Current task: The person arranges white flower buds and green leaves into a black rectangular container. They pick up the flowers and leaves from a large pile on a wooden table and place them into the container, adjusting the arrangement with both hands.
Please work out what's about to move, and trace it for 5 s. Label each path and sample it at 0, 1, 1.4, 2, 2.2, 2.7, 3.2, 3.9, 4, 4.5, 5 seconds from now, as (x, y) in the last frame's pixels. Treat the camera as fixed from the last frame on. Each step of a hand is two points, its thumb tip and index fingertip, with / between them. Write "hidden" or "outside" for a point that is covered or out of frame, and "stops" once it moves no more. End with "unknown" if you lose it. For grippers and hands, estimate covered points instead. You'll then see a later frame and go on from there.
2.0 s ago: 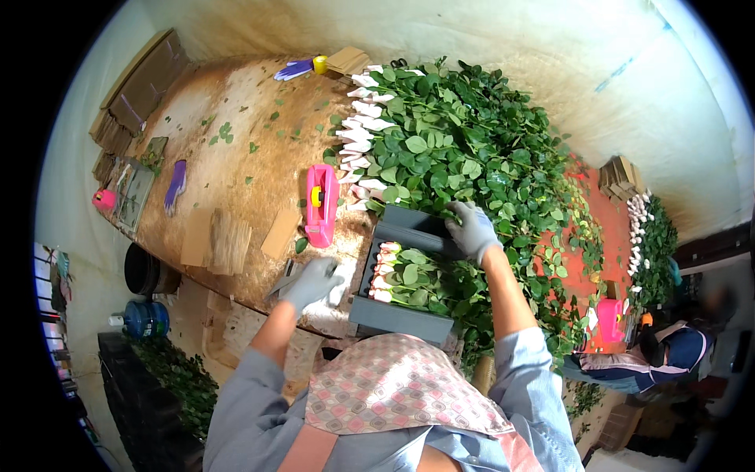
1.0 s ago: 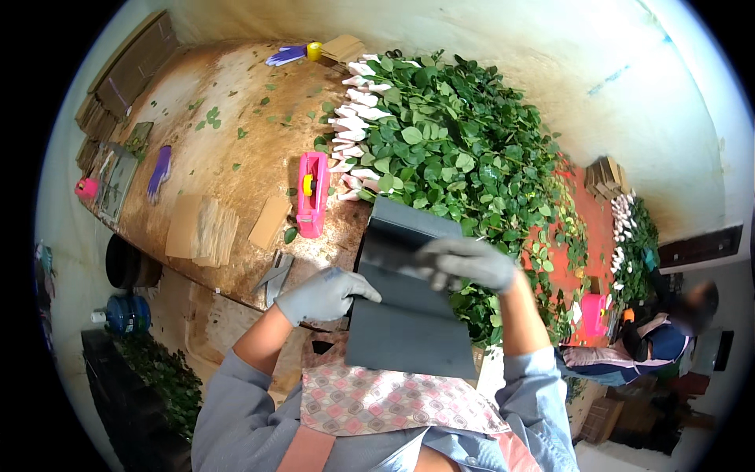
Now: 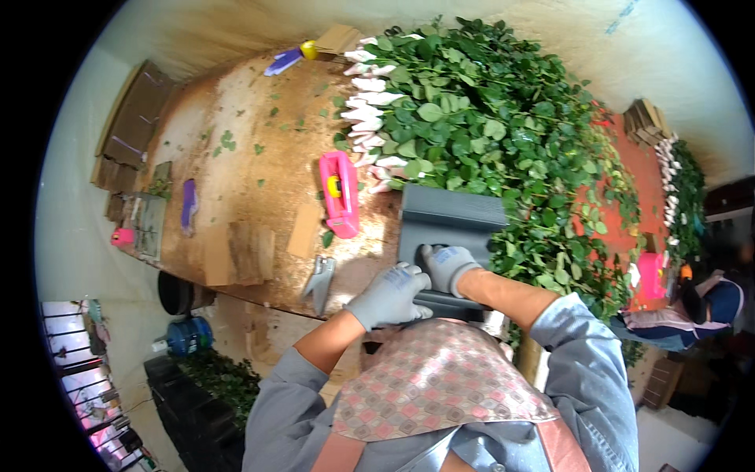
small brown cardboard strip: (306, 230) (289, 209) (414, 249) (421, 244) (420, 242) (412, 243) (410, 238) (416, 241) stops
left hand: (423, 302)/(420, 286) (322, 226)/(297, 204) (412, 257)/(409, 253) (417, 299)/(420, 281) (413, 293)/(413, 284) (416, 297)/(415, 286) (419, 291)/(410, 283) (423, 290)/(414, 283) (424, 290)/(415, 283) (428, 292)/(419, 284) (428, 295)/(419, 290)
right hand: (426, 271)/(429, 254) (420, 278)/(430, 255) (429, 279)/(429, 262) (430, 255)/(431, 256) (431, 249)/(433, 242) (422, 253)/(419, 234) (419, 247)/(418, 238) (421, 247)/(421, 236) (421, 247)/(420, 236) (423, 252)/(422, 237) (425, 256)/(423, 238)

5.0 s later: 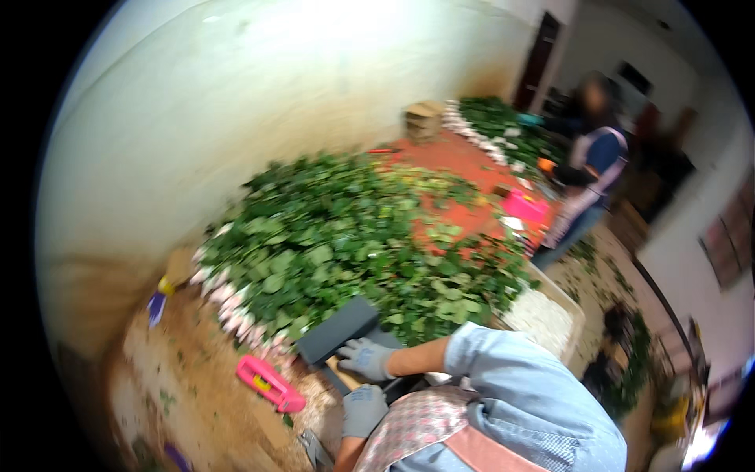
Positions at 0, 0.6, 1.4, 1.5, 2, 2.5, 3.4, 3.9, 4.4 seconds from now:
black corrugated wrapping sheet: (372, 373) (379, 372) (375, 366) (377, 362) (372, 351) (374, 352) stops
leafy rose stem: hidden hidden (293, 238) (306, 236) (436, 323) (400, 349) (406, 344) (411, 376) (409, 376)
white mesh bud sleeve: hidden hidden (201, 274) (213, 288) (362, 381) (320, 401) (350, 380) (375, 405) (314, 428)
left hand: (385, 396)/(377, 398) (382, 406)/(377, 405) (382, 406)/(375, 404) (384, 402)/(376, 402) (388, 399)/(380, 399) (386, 401)/(379, 401) (388, 404)/(377, 393) (359, 403)/(354, 402) (319, 429)/(312, 426)
right hand: (359, 375)/(346, 366) (311, 344)/(293, 331) (296, 243)/(294, 241) (308, 239)/(303, 236) (438, 319)/(431, 316) (410, 342)/(402, 339) (366, 372)/(360, 366) (379, 385)/(370, 386) (379, 386)/(367, 389)

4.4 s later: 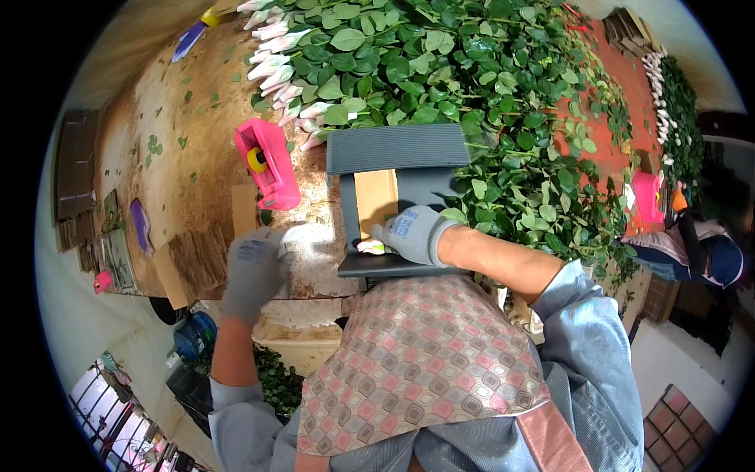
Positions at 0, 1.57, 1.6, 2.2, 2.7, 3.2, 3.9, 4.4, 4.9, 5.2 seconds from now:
leafy rose stem: hidden (406, 32) (421, 59) (462, 172) (487, 207) (456, 225) (443, 225) (437, 222) (448, 219) (441, 226)
white mesh bud sleeve: hidden (178, 193) (211, 220) (278, 232) (374, 191) (368, 230) (373, 231) (312, 237) (305, 249) (305, 249)
left hand: (292, 254)/(286, 246) (375, 265)/(386, 248) (376, 266)/(387, 248) (375, 268)/(382, 249) (377, 268)/(388, 247) (385, 272)/(389, 252) (345, 239)/(345, 236) (315, 249)/(310, 230) (376, 269)/(384, 243) (374, 269)/(382, 248)
right hand: (394, 239)/(378, 231) (405, 47)/(394, 27) (410, 62)/(402, 44) (456, 181)/(457, 157) (488, 218)/(491, 205) (391, 231)/(379, 216) (401, 227)/(382, 209) (393, 229)/(383, 219) (387, 231)/(384, 225) (363, 148)/(352, 135)

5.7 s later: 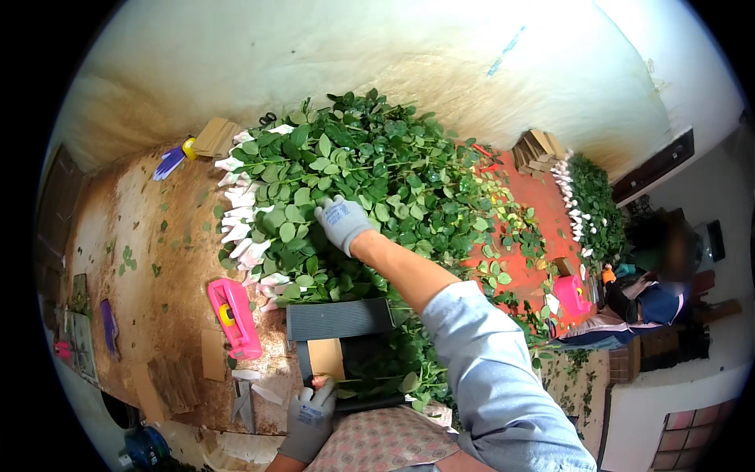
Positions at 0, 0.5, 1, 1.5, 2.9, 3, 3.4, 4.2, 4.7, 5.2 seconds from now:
leafy rose stem: (336, 203) (419, 292) (312, 400) (412, 340) (380, 358) stops
white mesh bud sleeve: hidden (306, 349) outside (319, 359) (322, 367) (317, 366) (255, 364) stops
left hand: (328, 407)/(335, 394) (333, 404)/(336, 393) (330, 403)/(329, 388) (333, 405)/(336, 391) (300, 374)/(300, 370) (293, 373)/(294, 370) (321, 408)/(318, 376) (328, 406)/(332, 378) (332, 405)/(335, 380) (329, 412)/(334, 386)
right hand: (327, 219)/(325, 214) (417, 315)/(406, 296) (287, 447)/(297, 441) (406, 367)/(405, 350) (346, 365)/(332, 353) (345, 364)/(332, 352) (336, 365)/(330, 358) (360, 423)/(327, 406) outside/(280, 450) (267, 209)/(265, 199)

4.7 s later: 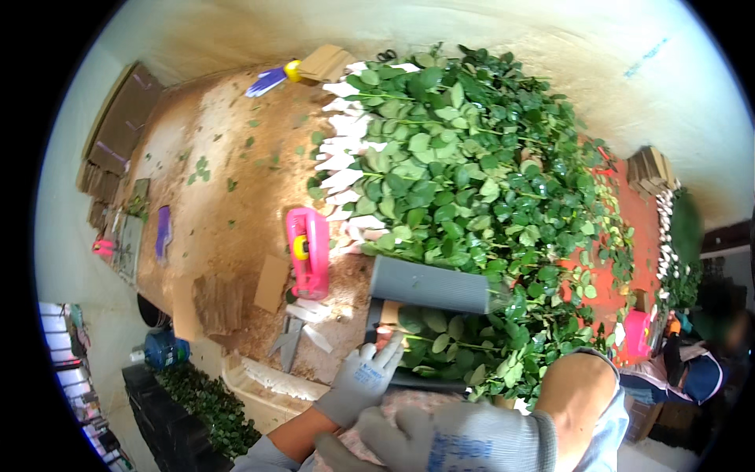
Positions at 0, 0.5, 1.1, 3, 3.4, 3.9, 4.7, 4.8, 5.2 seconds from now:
leafy rose stem: hidden hidden (493, 117) (451, 328) stops
white mesh bud sleeve: hidden hidden (321, 114) (383, 310) (317, 288) (364, 298) stops
left hand: (386, 372)/(398, 348) (379, 378)/(395, 353) (383, 371)/(396, 348) (368, 320)/(375, 307) (304, 307)/(305, 292) (384, 354)/(396, 338) (384, 360)/(398, 346) (384, 363)/(398, 350) (386, 360)/(392, 350)
right hand: outside/(336, 445) (384, 145)/(384, 134) (481, 126)/(477, 111) (414, 318)/(409, 304) (415, 316)/(409, 301) (407, 323)/(408, 310) (455, 413)/(442, 404) (431, 301)/(416, 280) (425, 192)/(425, 185)

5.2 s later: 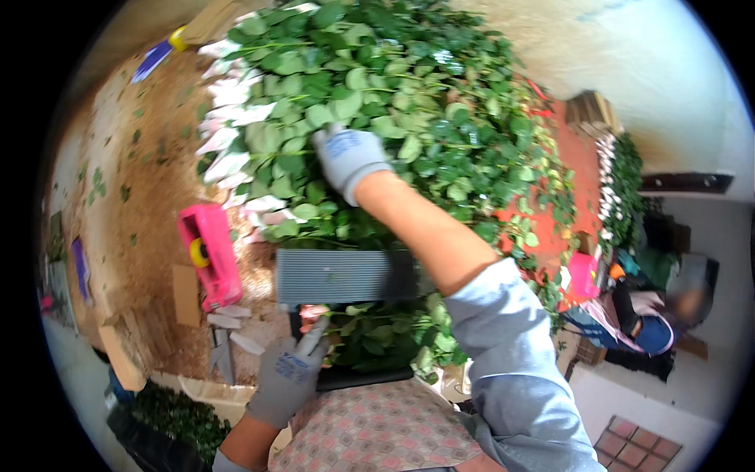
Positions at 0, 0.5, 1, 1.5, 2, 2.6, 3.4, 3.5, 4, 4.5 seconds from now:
leafy rose stem: (348, 136) (383, 336) (420, 282) (415, 290) (395, 301) (383, 292) (380, 287) (382, 288) (370, 310) (370, 310)
white mesh bud sleeve: (226, 166) (189, 442) (326, 291) (318, 299) (308, 298) (266, 308) (271, 340) (272, 344) (277, 366) (277, 366)
left hand: (320, 358)/(323, 345) (319, 349)/(320, 325) (325, 346)/(326, 333) (323, 345)/(324, 333) (309, 337)/(312, 316) (245, 322)/(245, 315) (327, 350)/(330, 326) (328, 349)/(330, 326) (247, 349)/(241, 335) (282, 339)/(280, 323)
right hand: (327, 152)/(327, 143) (352, 360)/(346, 342) (431, 303)/(430, 294) (421, 308)/(424, 293) (340, 298)/(335, 282) (346, 295)/(331, 276) (344, 292)/(329, 274) (344, 294)/(330, 274) (349, 345)/(330, 319) (348, 359)/(342, 332)

